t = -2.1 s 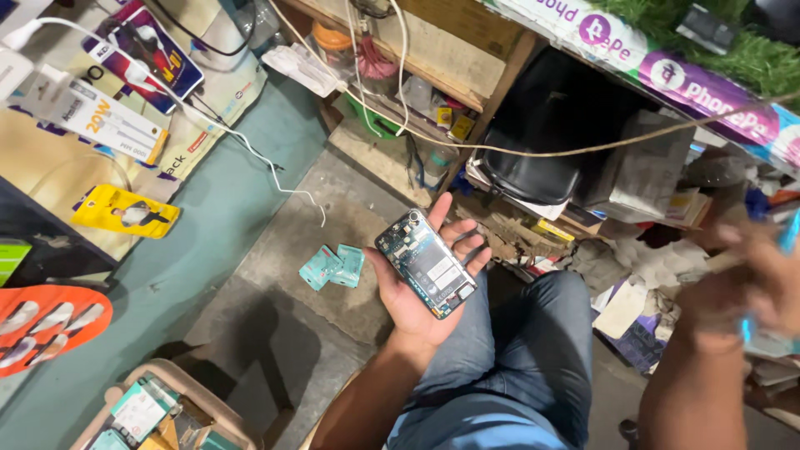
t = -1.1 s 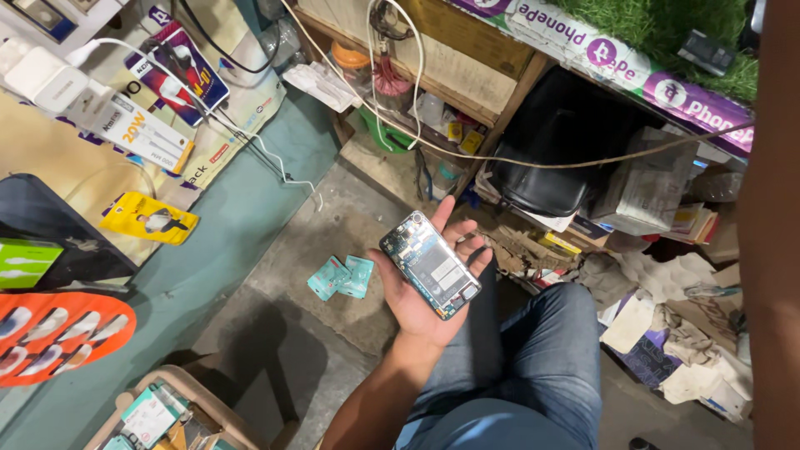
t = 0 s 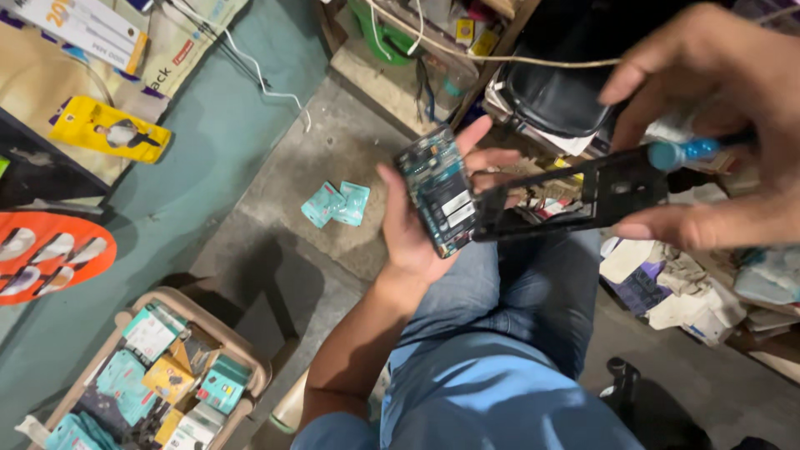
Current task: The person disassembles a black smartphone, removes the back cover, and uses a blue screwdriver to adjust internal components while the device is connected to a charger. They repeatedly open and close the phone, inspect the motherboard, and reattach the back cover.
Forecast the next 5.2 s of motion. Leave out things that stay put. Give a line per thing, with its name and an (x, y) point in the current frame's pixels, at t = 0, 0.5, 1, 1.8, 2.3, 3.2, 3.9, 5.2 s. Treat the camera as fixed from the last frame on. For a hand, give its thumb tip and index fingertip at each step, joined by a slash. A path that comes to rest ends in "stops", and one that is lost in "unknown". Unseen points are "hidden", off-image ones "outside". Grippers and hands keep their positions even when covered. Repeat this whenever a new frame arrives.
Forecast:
opened black smartphone: (439, 191) (493, 223) (500, 210) (498, 210) (506, 220) (503, 216) (522, 233) (537, 255)
black phone back frame: (572, 196) (528, 220) (503, 208) (503, 205) (514, 212) (507, 213) (525, 228) (538, 251)
blue screwdriver: (691, 150) (538, 120) (614, 168) (561, 306) (601, 312) (574, 320) (603, 322) (645, 306)
left hand: (374, 168)/(482, 130) (455, 170)/(554, 186) (444, 171)/(530, 159) (452, 182)/(505, 148) (452, 192)/(511, 152) (455, 196)/(502, 159) (467, 221)/(486, 191) (503, 248)/(509, 230)
right hand: (628, 226)/(613, 86) (528, 186)/(543, 104) (527, 202)/(574, 134) (510, 273)/(530, 239) (533, 278)/(552, 250) (511, 290)/(536, 252) (565, 253)/(576, 238) (579, 262)/(595, 236)

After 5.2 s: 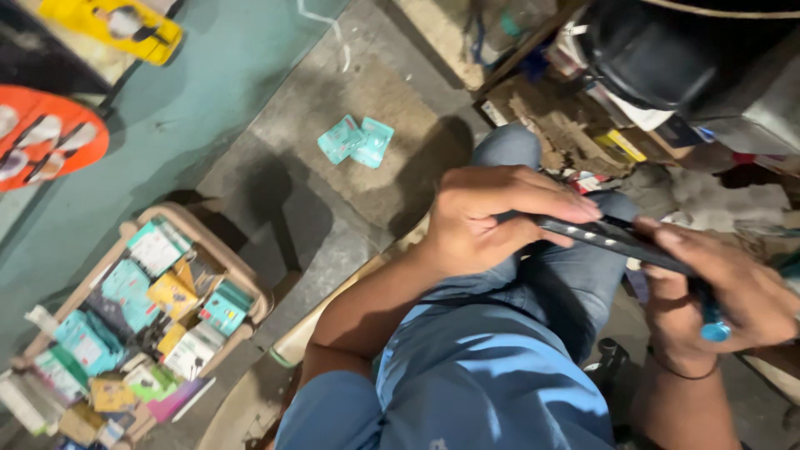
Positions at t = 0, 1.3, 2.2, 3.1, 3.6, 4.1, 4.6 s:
opened black smartphone: (598, 241) (571, 278) (565, 314) (536, 317) (538, 324) (517, 283) (430, 156)
black phone back frame: (600, 238) (571, 277) (565, 316) (536, 318) (538, 325) (517, 282) (430, 156)
blue screwdriver: (712, 320) (695, 323) (656, 361) (616, 362) (628, 362) (623, 308) (534, 188)
left hand: (561, 228)/(578, 210) (515, 270)/(527, 254) (542, 316)/(548, 300) (530, 325)/(519, 301) (517, 330)/(511, 305) (464, 279)/(470, 258) (385, 152)/(394, 132)
right hand: (645, 257)/(668, 230) (652, 287)/(660, 251) (579, 316)/(598, 295) (551, 318)/(569, 298) (562, 338)/(567, 302) (552, 279)/(558, 275) (482, 194)/(494, 203)

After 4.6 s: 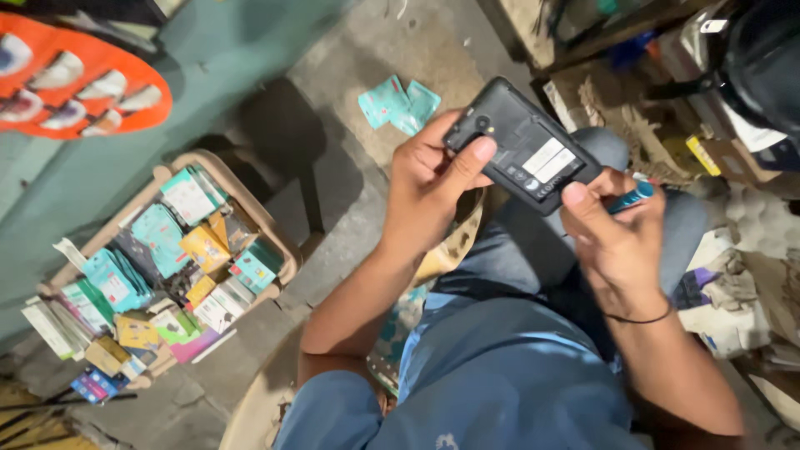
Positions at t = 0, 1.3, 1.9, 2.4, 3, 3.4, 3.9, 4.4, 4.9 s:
opened black smartphone: (522, 146) outside hidden hidden hidden hidden hidden hidden hidden
black phone back frame: (522, 146) outside hidden hidden hidden hidden hidden hidden hidden
blue screwdriver: (630, 198) outside hidden hidden hidden hidden hidden hidden hidden
right hand: (567, 195)/(577, 205) outside/(797, 216) unknown

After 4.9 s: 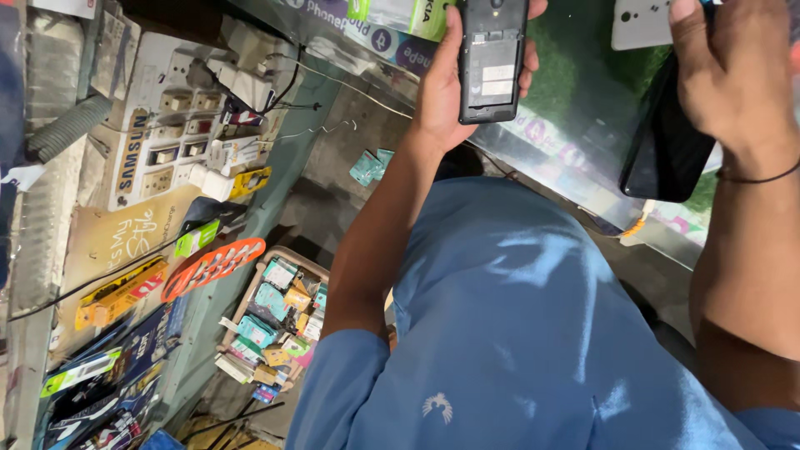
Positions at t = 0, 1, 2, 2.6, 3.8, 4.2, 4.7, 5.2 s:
opened black smartphone: (492, 55) (511, 79) (517, 91) (524, 85) (520, 95) (507, 54) (514, 54) (516, 57)
black phone back frame: (492, 55) (511, 79) (517, 91) (524, 85) (520, 95) (507, 54) (514, 54) (516, 57)
blue screwdriver: hidden (537, 28) (524, 67) (534, 67) (521, 66) (523, 145) (522, 151) (593, 101)
left hand: (445, 9)/(537, 3) (473, 32)/(534, 43) (488, 46)/(523, 38) (498, 38)/(560, 62) (494, 31)/(549, 51) (462, 14)/(543, 3) (466, 23)/(544, 7) (468, 19)/(545, 7)
right hand: (693, 26)/(698, 33) (528, 35)/(526, 37) (525, 52)/(514, 49) (514, 53)/(518, 44) (540, 57)/(529, 43) (518, 127)/(507, 118) (506, 129)/(502, 120) (541, 103)/(551, 85)

